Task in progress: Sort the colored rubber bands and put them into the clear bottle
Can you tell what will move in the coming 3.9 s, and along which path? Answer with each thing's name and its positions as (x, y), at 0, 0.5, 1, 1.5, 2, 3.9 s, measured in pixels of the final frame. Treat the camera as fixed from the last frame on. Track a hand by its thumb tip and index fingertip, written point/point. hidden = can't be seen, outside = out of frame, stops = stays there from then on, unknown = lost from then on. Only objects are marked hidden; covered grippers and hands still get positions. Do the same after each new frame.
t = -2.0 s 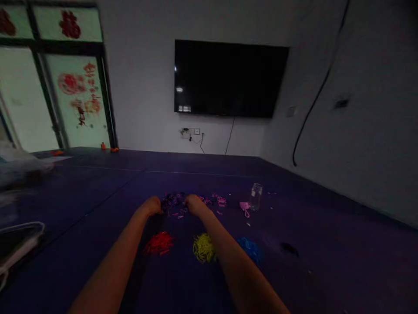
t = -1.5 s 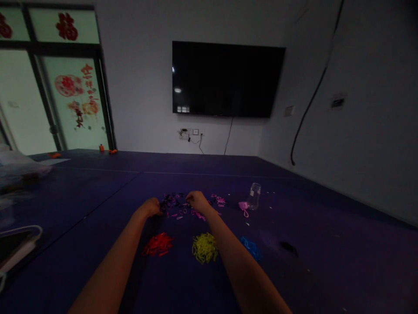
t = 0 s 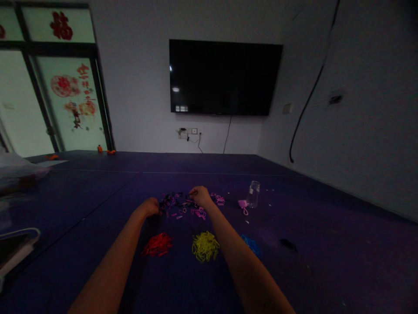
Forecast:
small bunch of black rubber bands: (191, 196) (189, 203) (196, 200) (203, 196) (286, 231) (287, 239)
left hand: (162, 212)/(159, 212) (162, 211)/(159, 213) (162, 211)/(159, 212) (162, 212)/(159, 212) (161, 216)/(159, 212) (152, 196)/(153, 203)
right hand: (191, 197)/(187, 196) (192, 207)/(190, 206) (193, 205)/(190, 207) (205, 198)/(203, 202) (292, 234)/(289, 237) (198, 205)/(193, 203)

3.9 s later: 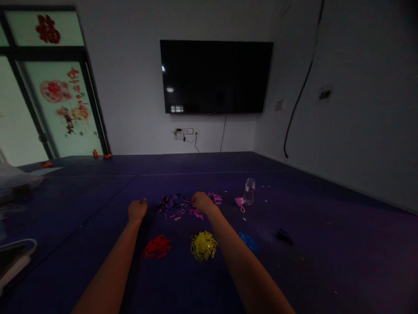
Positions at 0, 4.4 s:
left hand: (149, 199)/(150, 206) (171, 204)/(169, 204)
right hand: (195, 205)/(190, 204) (183, 212)/(178, 214)

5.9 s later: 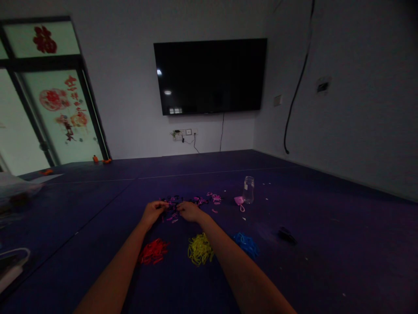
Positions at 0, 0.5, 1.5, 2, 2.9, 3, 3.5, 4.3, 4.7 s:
left hand: (169, 207)/(169, 206) (170, 204)/(169, 205) (169, 205)/(169, 204) (173, 212)/(172, 210) (172, 215)/(172, 209) (172, 214)/(171, 209) (171, 212)/(170, 208) (168, 204)/(166, 202) (176, 199)/(174, 197)

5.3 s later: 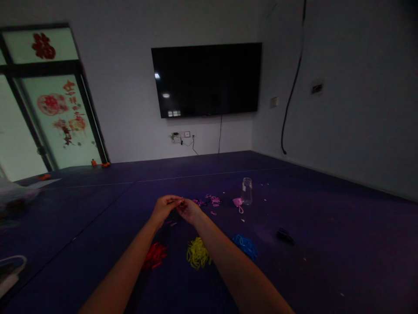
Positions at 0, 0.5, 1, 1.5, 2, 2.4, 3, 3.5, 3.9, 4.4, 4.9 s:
left hand: (183, 202)/(182, 200) (182, 199)/(181, 196) (169, 202)/(169, 200) (159, 209)/(161, 208) (160, 214)/(163, 210) (161, 213)/(167, 209) (162, 211)/(167, 207) (162, 214)/(170, 208) (163, 213)/(171, 209) (169, 202)/(172, 190) (163, 208)/(167, 201)

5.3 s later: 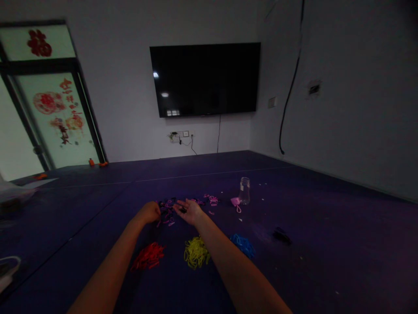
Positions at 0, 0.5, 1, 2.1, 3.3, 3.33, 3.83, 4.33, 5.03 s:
left hand: (156, 220)/(158, 223) (161, 216)/(164, 220) (172, 206)/(176, 204) (174, 204)/(176, 206) (166, 207)/(168, 210) (165, 208)/(168, 210) (165, 212)/(168, 214) (172, 205)/(175, 200) (155, 213)/(157, 215)

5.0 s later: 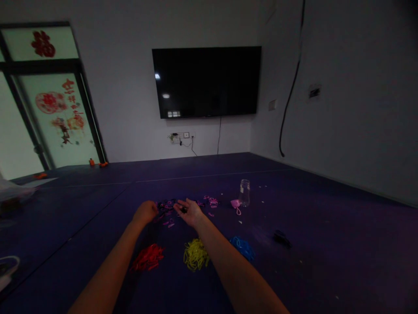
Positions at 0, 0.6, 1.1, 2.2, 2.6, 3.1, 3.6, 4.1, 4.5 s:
handful of black rubber bands: (184, 209) (182, 211) (182, 211) (182, 210) (185, 207) (193, 203) (200, 199) (280, 217) hidden
left hand: (155, 214)/(157, 216) (159, 212)/(162, 214) (167, 203)/(171, 203) (171, 202)/(175, 203) (179, 226)/(177, 227) (179, 208)/(180, 209) (168, 192)/(170, 189) (144, 204)/(143, 207) (147, 206)/(147, 207)

